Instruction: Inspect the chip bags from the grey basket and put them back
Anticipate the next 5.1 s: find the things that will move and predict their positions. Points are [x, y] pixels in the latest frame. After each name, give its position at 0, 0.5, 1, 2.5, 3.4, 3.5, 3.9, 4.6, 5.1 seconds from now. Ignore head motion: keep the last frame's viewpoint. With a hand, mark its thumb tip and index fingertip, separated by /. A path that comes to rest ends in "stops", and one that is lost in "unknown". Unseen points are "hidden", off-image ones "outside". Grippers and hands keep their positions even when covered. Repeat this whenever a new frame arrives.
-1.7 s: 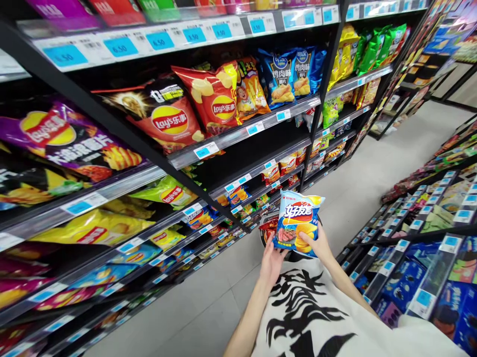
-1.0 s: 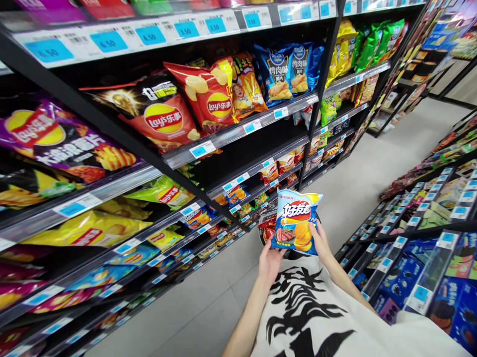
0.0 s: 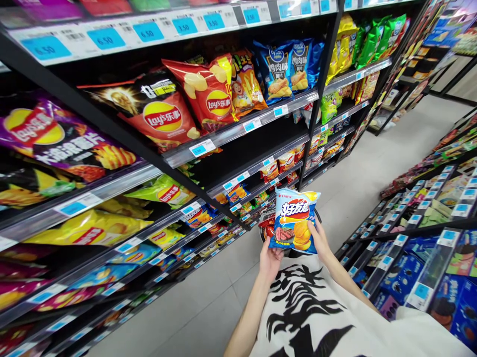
blue chip bag: [294, 220] [294, 221] [295, 221] [298, 219] [286, 226] [285, 228] [283, 229] stops
left hand: [270, 234]/[271, 246] [271, 238]/[271, 240] [271, 238]/[270, 241] [275, 244]/[267, 230] [283, 248]/[277, 231] [285, 248]/[274, 231] unknown

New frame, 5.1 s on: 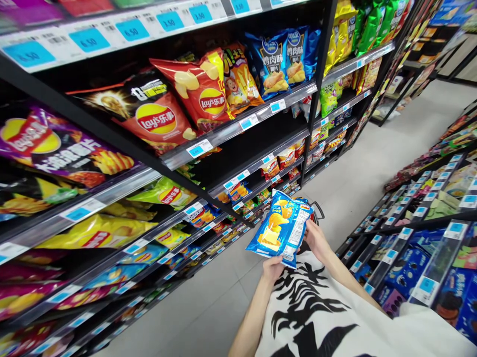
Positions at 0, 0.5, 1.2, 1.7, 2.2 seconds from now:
blue chip bag: [281, 227] [284, 227] [300, 227] [293, 235] [305, 230]
left hand: [282, 253]/[289, 233] [291, 246]/[272, 225] [296, 253]/[284, 226] [284, 244]/[290, 219] [296, 231]/[308, 216]
right hand: [305, 220]/[299, 218] [306, 218]/[297, 216] [296, 232]/[303, 216] [295, 247]/[293, 225] [308, 238]/[306, 219]

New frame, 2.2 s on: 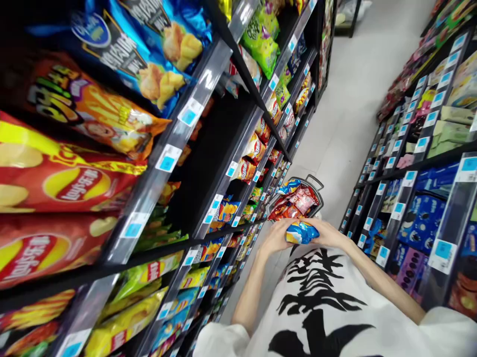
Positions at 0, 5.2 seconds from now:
left hand: [293, 240]/[298, 219] [261, 256]/[266, 253]

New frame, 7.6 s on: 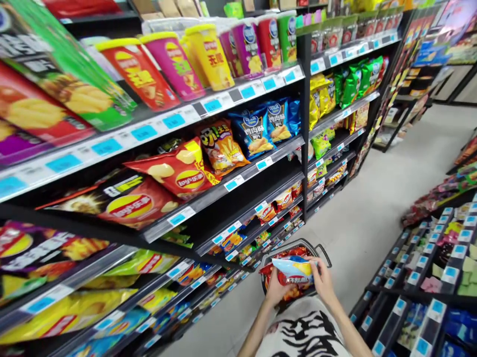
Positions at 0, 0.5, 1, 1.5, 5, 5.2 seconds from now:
blue chip bag: [295, 269] [312, 267] [305, 266] [311, 278] [302, 280] [302, 281]
left hand: [297, 286]/[285, 261] [309, 290]/[298, 257] unknown
right hand: [312, 262]/[307, 262] [333, 251]/[330, 251] [320, 275]/[317, 258] [325, 290]/[316, 269] [318, 272]/[307, 268] [318, 272]/[307, 268]

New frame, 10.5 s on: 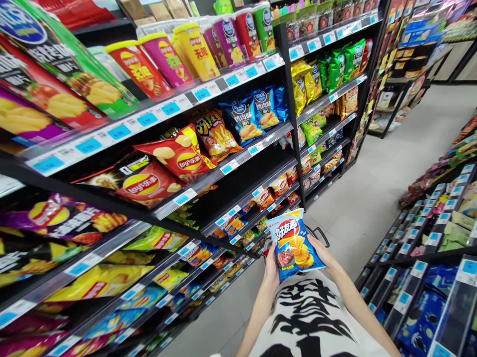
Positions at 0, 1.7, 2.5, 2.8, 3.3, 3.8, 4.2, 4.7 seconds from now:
blue chip bag: [294, 244] [295, 243] [306, 228] [305, 228] [288, 239] [296, 238] [299, 239] [301, 239]
left hand: [277, 240]/[284, 237] [277, 238]/[286, 236] [287, 247]/[279, 233] [302, 262]/[294, 234] [299, 257]/[273, 229] [300, 278]/[301, 258] [301, 276]/[305, 253] [301, 278]/[307, 261]
right hand: [306, 235]/[298, 235] [307, 233]/[299, 236] [321, 227]/[314, 226] [318, 227]/[312, 225] [311, 240]/[305, 232] [308, 257]/[297, 239] [308, 249]/[302, 235] [313, 240]/[307, 232]

